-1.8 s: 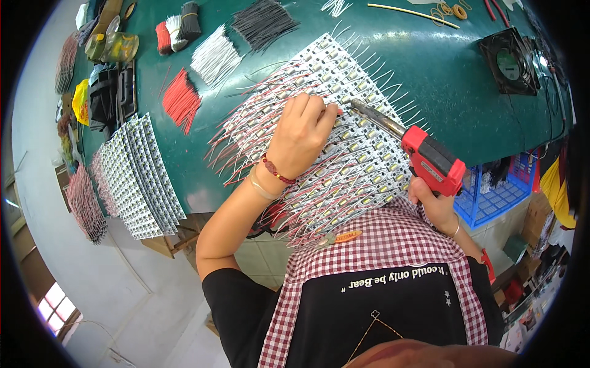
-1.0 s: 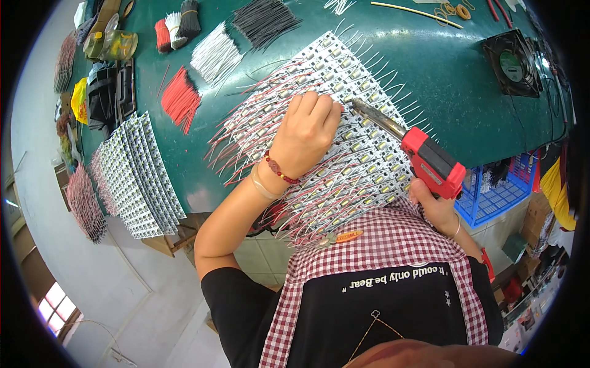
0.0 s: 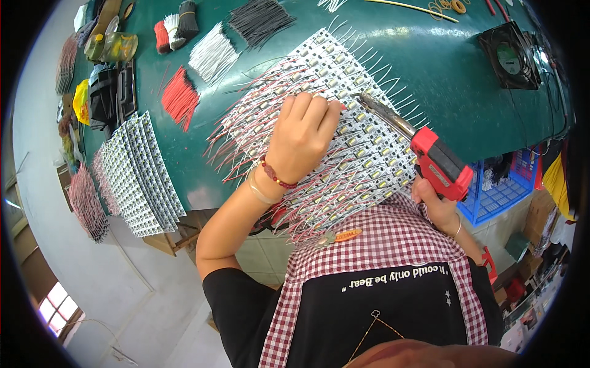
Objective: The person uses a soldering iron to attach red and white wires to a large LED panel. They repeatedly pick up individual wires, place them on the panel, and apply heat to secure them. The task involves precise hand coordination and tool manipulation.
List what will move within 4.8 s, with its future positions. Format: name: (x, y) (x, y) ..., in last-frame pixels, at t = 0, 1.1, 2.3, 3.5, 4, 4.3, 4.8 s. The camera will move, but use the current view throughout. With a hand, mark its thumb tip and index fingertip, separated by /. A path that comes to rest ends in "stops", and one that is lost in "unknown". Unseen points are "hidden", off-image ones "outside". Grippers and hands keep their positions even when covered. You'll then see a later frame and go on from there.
red soldering gun: (439, 162) (434, 169) (435, 172) hidden (428, 178) (430, 178) (434, 177)
small bunch of red and white wires: (342, 108) (343, 114) (342, 112) (351, 122) stops
left hand: (328, 119)/(339, 106) (338, 122)/(341, 112) (334, 117)/(336, 111) (338, 131)/(349, 120) (338, 132)/(349, 122) (338, 132)/(350, 122) (339, 127)/(342, 120)
right hand: (416, 184)/(414, 169) (414, 189)/(413, 185) (418, 188)/(415, 194) unknown

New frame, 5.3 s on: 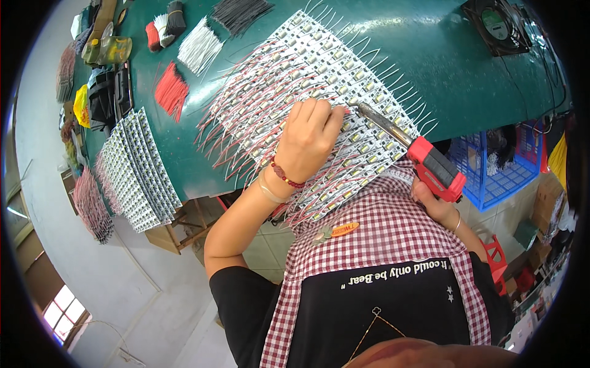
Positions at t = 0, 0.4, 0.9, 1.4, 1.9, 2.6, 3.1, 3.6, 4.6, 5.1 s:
small bunch of red and white wires: (347, 110) (348, 111) (347, 111) (348, 112) (349, 112) (348, 111) (345, 116) (354, 120) stops
left hand: (334, 122)/(342, 110) (335, 122)/(344, 110) (332, 119)/(344, 111) (335, 121)/(344, 111) (338, 120)/(344, 111) (340, 120)/(341, 113) (330, 122)/(337, 113) (340, 132)/(349, 121) (346, 129)/(348, 122) (341, 125)/(343, 120)

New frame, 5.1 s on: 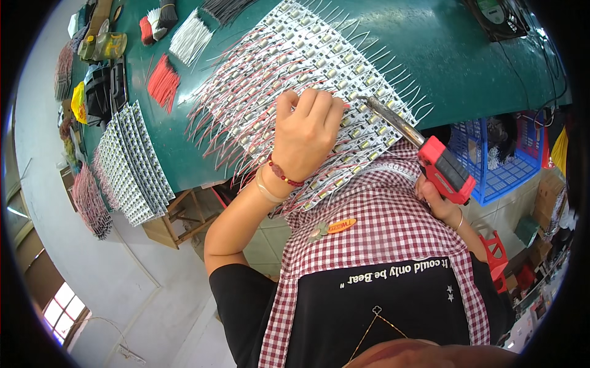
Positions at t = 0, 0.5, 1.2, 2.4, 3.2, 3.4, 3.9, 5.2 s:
red soldering gun: (445, 168) (441, 174) (440, 175) (439, 186) (445, 186) (446, 188) (442, 193) (444, 203)
small bunch of red and white wires: (346, 105) (353, 114) (353, 114) (359, 122) (349, 123) (364, 133) (364, 129) (371, 139)
left hand: (336, 111)/(338, 105) (342, 126)/(345, 117) (346, 123)/(343, 122) (343, 131)/(355, 123) (337, 130)/(348, 124) (345, 141)/(360, 134) (346, 139)/(361, 132) (354, 149)/(367, 139)
right hand: (418, 188)/(415, 178) (417, 193)/(416, 186) (416, 195)/(417, 187) (417, 202)/(418, 196) (419, 205)/(420, 199) (421, 206)/(422, 202) (418, 209)/(420, 205) (422, 216)/(425, 209)

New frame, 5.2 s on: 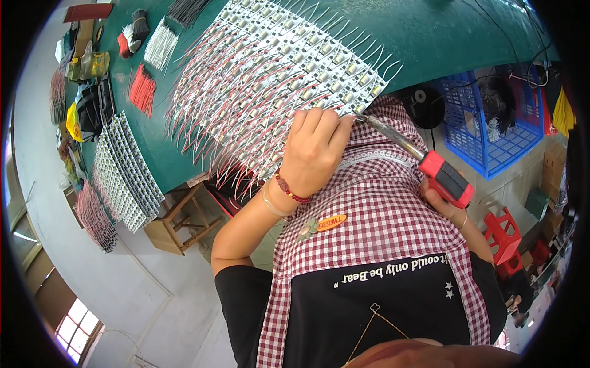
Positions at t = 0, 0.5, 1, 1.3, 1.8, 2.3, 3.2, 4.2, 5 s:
red soldering gun: (445, 178) (451, 177) (460, 169) (455, 162) (454, 164) (452, 162) (456, 160) (453, 156) (443, 161)
left hand: (338, 129)/(350, 117) (336, 129)/(349, 116) (325, 148)/(329, 131) (309, 113)/(312, 106) (320, 112)/(321, 104) (320, 116)/(327, 100) (303, 111)/(311, 96) (312, 109)/(313, 107) (325, 124)/(334, 105)
right hand: (424, 195)/(426, 187) (426, 196)/(427, 190) (428, 186)/(428, 183) (426, 182)/(425, 182) (424, 186)/(425, 181) (424, 185)/(423, 179) (424, 180)/(424, 178) (424, 179)/(420, 148) (418, 182)/(418, 175)

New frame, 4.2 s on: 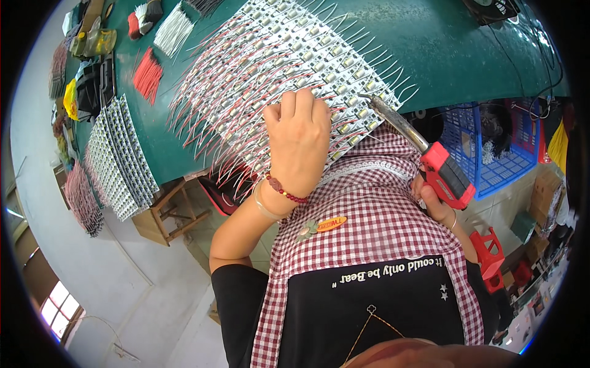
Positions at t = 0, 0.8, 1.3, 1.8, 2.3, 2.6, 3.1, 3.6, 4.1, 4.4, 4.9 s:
red soldering gun: (447, 173) (436, 176) (440, 178) (441, 177) (437, 177) (441, 177) (437, 177) (448, 175) (445, 143) (468, 115) (474, 82)
left hand: (321, 114)/(322, 112) (332, 130)/(344, 113) (334, 128)/(345, 112) (335, 130)/(345, 112) (333, 128)/(345, 111) (332, 128)/(344, 111) (333, 129)/(344, 110) (333, 128)/(344, 111) (309, 136)/(314, 121) (276, 133)/(276, 127) unknown
right hand: (417, 192)/(416, 162) (411, 194)/(412, 187) (413, 196)/(414, 191) (413, 195)/(414, 189) (413, 195)/(413, 189) (414, 195)/(415, 190) (412, 194)/(413, 189) (418, 192)/(417, 188) (423, 164)/(418, 144) (454, 135)/(443, 116) (462, 106)/(438, 81)

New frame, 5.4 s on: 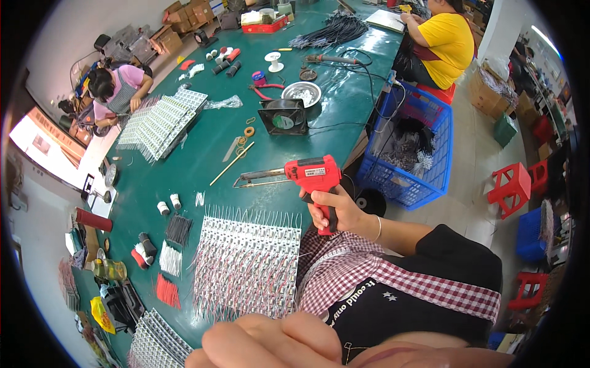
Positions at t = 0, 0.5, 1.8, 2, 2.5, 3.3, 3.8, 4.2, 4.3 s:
red soldering gun: (313, 175) (331, 184) (304, 169) (304, 169) (291, 165) (328, 147) (348, 142) (319, 157) (319, 158)
thin wooden stick: (232, 163) (232, 163) (232, 163) (232, 163) (232, 163) (230, 164) (196, 178) (176, 241) (176, 241)
left hand: outside outside (179, 268)/(178, 267) (178, 267)/(178, 267) (181, 298)/(178, 297) (222, 177)/(213, 172) (187, 190)/(188, 187) (171, 244)/(172, 241) (171, 243)/(172, 239)
right hand: (315, 194)/(303, 195) (332, 203)/(320, 204) (310, 178)/(294, 185) (309, 179)/(294, 186) (300, 175)/(286, 182) (333, 157)/(316, 162) (351, 155)/(333, 159) (324, 170)/(309, 175) (325, 171)/(310, 176)

